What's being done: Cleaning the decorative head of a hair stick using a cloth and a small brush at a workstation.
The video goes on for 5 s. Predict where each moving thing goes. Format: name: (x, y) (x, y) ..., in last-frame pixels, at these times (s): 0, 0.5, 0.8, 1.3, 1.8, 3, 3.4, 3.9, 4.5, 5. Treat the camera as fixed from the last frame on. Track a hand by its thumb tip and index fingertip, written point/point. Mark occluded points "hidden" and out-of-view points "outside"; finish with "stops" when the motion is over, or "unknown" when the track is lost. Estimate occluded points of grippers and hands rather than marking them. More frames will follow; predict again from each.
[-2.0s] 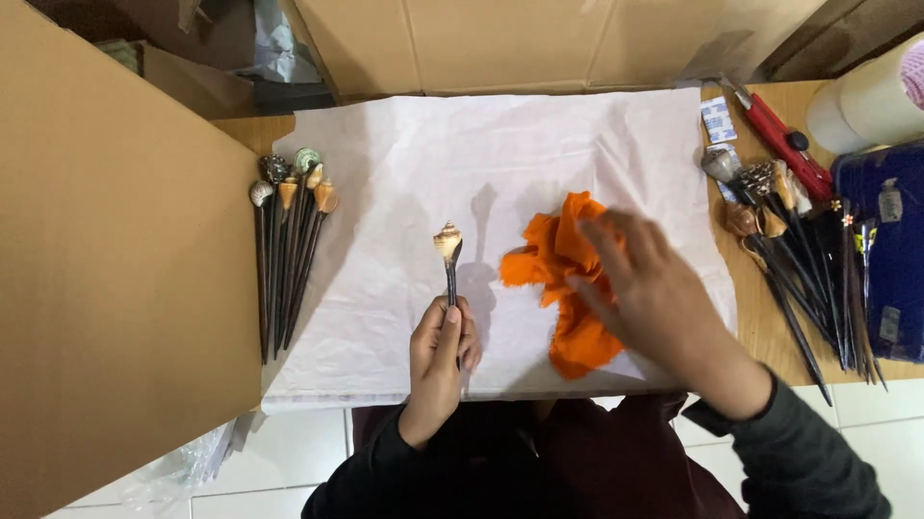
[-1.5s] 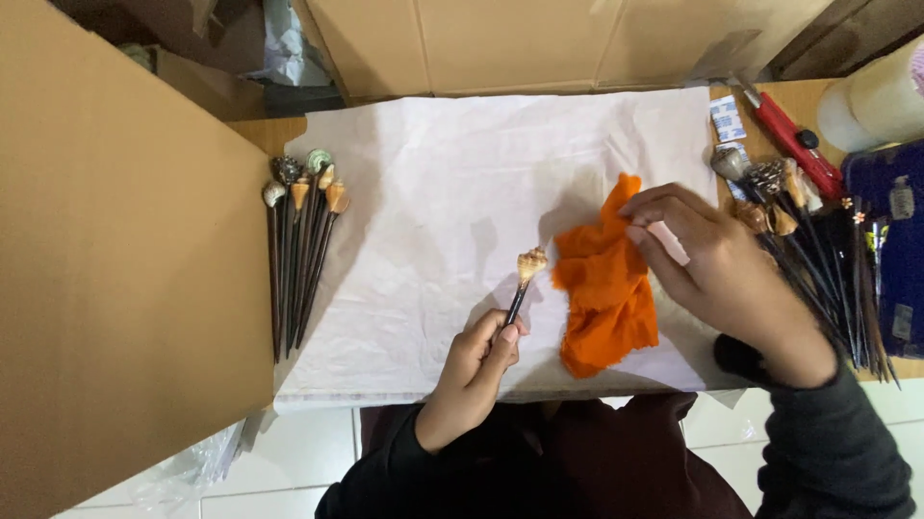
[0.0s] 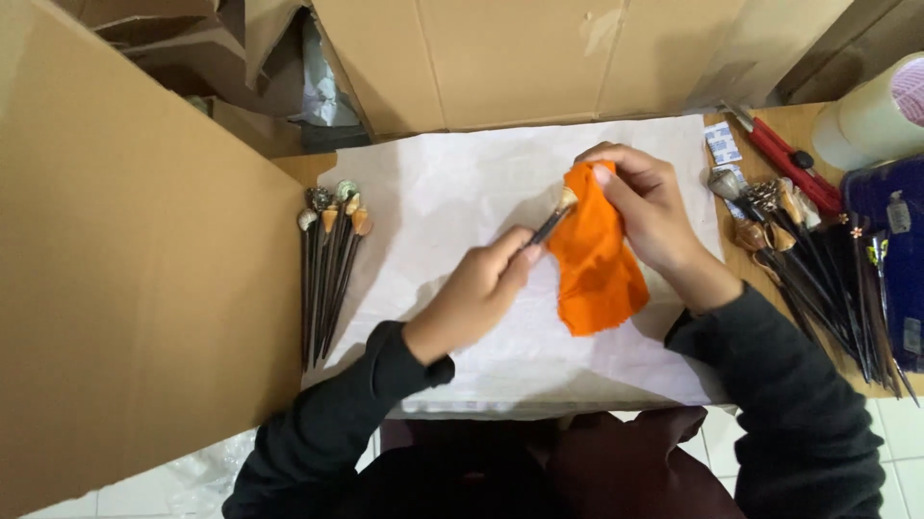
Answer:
dark hair stick with tan shell head: (533, 242) (537, 246) (527, 238) (523, 235) (517, 232) (514, 239) (515, 238) (518, 240) (533, 238) (527, 233)
orange cloth: (595, 252) (599, 259) (597, 256) (589, 260) (591, 260) (591, 269) (591, 272) (597, 290) (588, 280) (589, 278)
left hand: (532, 258)/(540, 258) (531, 249)/(544, 261) (525, 245)/(536, 251) (524, 245)/(529, 234) (521, 240)/(526, 226) (528, 242)/(531, 230) (530, 242)/(533, 228) (532, 245)/(535, 231) (536, 248)/(540, 235) (529, 242)/(534, 228)
right hand: (596, 171)/(582, 169) (587, 200)/(556, 197) (579, 187)/(564, 184) (588, 181)/(575, 178) (582, 182)/(576, 185) (578, 198)/(557, 194) (582, 204)/(583, 170) (564, 224)/(557, 218) (560, 217)/(569, 220) (562, 217)/(559, 208)

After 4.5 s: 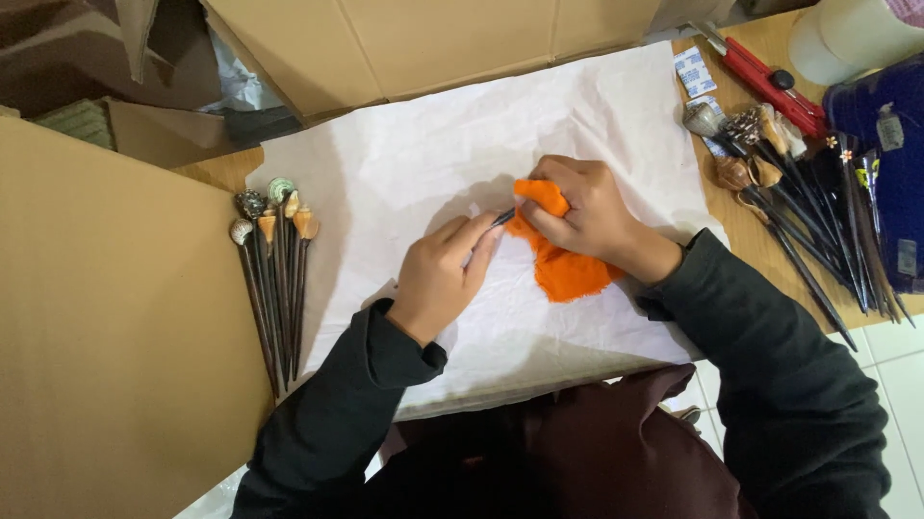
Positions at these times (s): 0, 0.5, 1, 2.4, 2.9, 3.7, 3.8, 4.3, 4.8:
orange cloth: (560, 258) (560, 258) (561, 253) (568, 240) (559, 249) stops
right hand: (521, 195)/(531, 196) (522, 198)/(517, 186) (526, 189)/(522, 183) (527, 194)/(510, 183) (528, 183)/(530, 187) (514, 205)/(519, 197) stops

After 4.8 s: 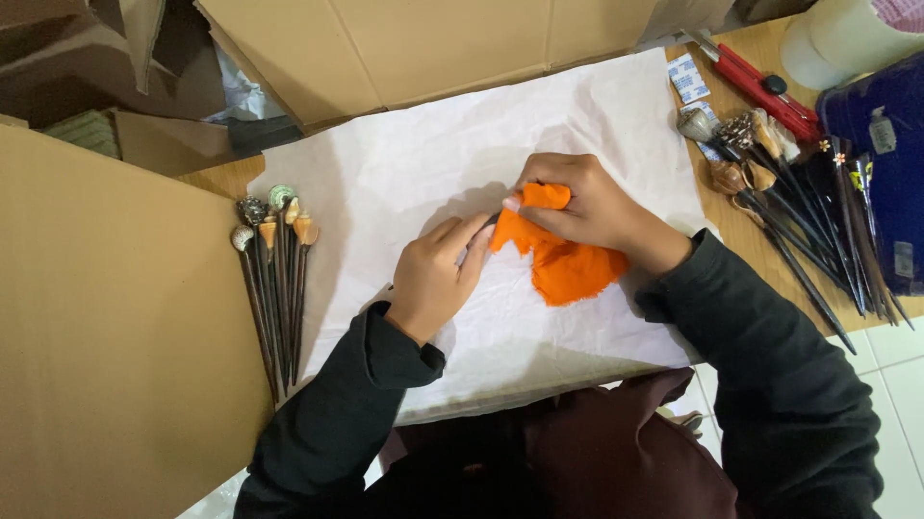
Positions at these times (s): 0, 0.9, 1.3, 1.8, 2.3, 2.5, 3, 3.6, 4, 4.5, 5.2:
dark hair stick with tan shell head: (489, 222) (484, 221) (480, 222) (480, 219) (477, 219) (479, 220) (483, 221) (481, 225) (470, 225) stops

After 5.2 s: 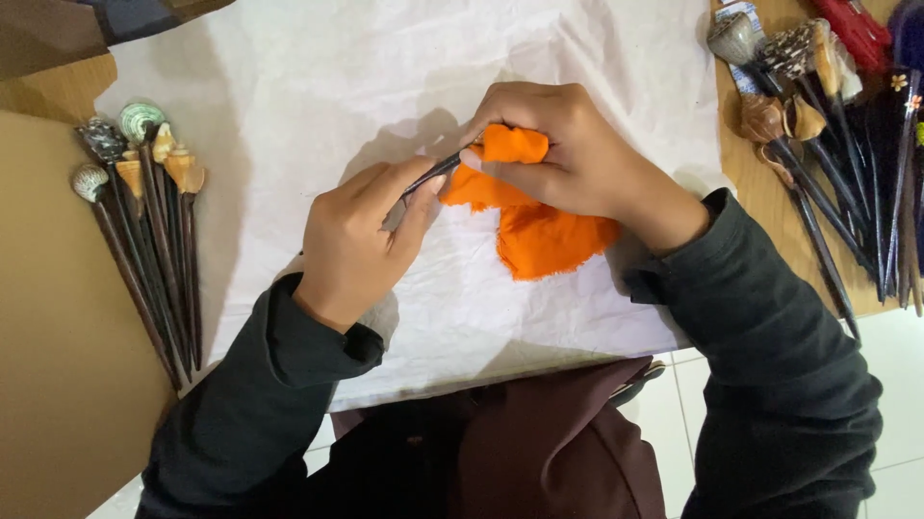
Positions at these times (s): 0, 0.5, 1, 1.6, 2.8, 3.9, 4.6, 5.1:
dark hair stick with tan shell head: (413, 186) (415, 189) (413, 190) (416, 189) (417, 190) (417, 190) (403, 183) (395, 179)
orange cloth: (539, 221) (540, 215) (541, 214) (543, 215) (543, 217) (542, 217) (543, 206) (550, 153)
right hand: (466, 160)/(463, 145) (498, 163)/(465, 148) (477, 163)/(463, 150) (471, 160)/(469, 159) (505, 155)/(478, 159) (461, 157)/(486, 161) (507, 132)/(465, 126) (571, 19)/(564, 33)

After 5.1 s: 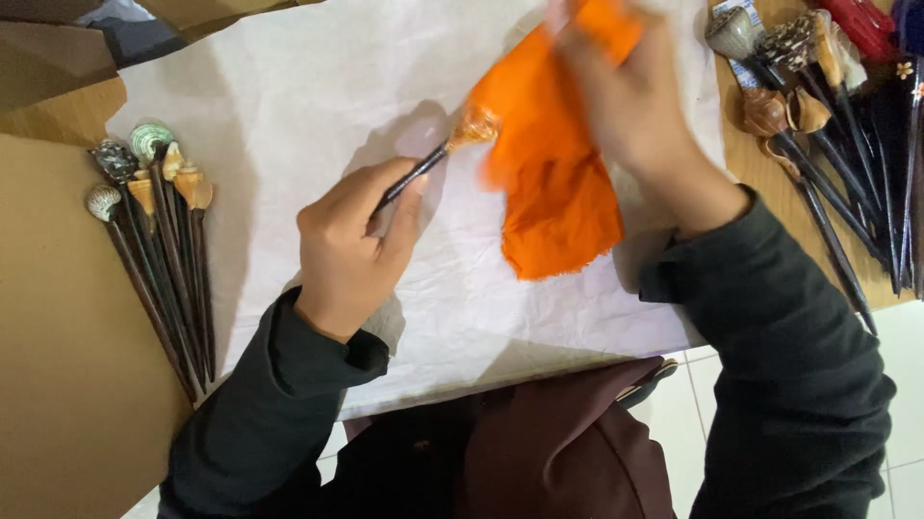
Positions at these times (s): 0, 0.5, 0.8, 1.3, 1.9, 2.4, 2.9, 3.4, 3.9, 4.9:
orange cloth: (549, 156) (557, 140) (541, 173) (542, 189) (544, 186) (559, 153) (545, 188) (543, 189) (539, 195) (537, 198)
left hand: (418, 186)/(415, 168) (414, 183)/(416, 171) (415, 186)/(419, 170) (409, 182)/(411, 171) (411, 182)/(414, 171) (413, 180)/(414, 169) (413, 184)/(414, 165) (401, 175)/(405, 159) (405, 178)/(410, 165) (421, 187)/(428, 172)
right hand: (563, 23)/(557, 37) (618, 55)/(636, 74) (534, 90)/(499, 94) (483, 116)/(471, 97) (478, 102)/(487, 105) (588, 52)/(551, 53) (487, 104)/(488, 102) (480, 114)/(465, 93) (475, 113)/(449, 112) (486, 101)/(482, 130)

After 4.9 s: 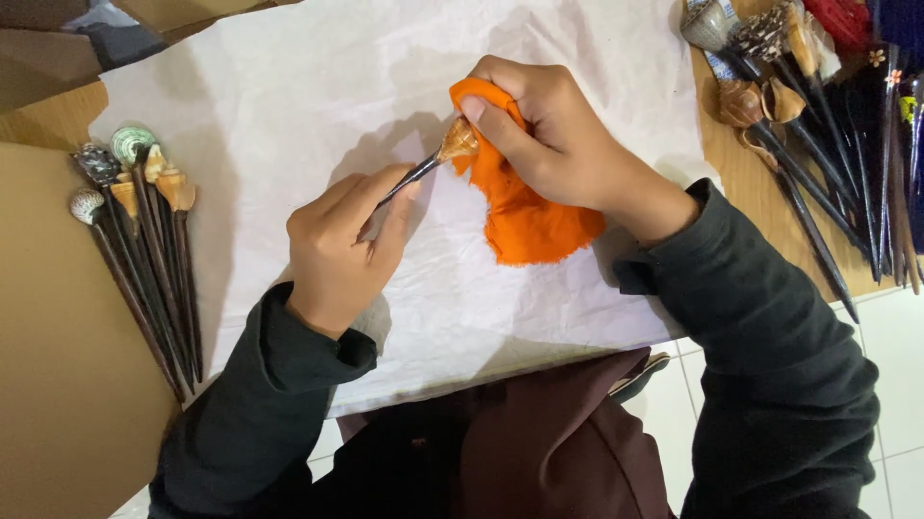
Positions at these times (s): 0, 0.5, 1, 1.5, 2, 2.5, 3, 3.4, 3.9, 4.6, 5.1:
orange cloth: (521, 195) (522, 187) (522, 188) (522, 191) (522, 188) (522, 188) (523, 188) (521, 195) (528, 225) (523, 214) (522, 180)
right hand: (467, 99)/(466, 128) (472, 92)/(461, 108) (468, 88)/(453, 111) (474, 96)/(457, 109) (463, 97)/(453, 107) (462, 103)/(438, 106) (458, 112)/(432, 126) (466, 84)/(451, 130) (442, 133)/(410, 110) (461, 125)/(444, 139) (512, 84)/(505, 74)

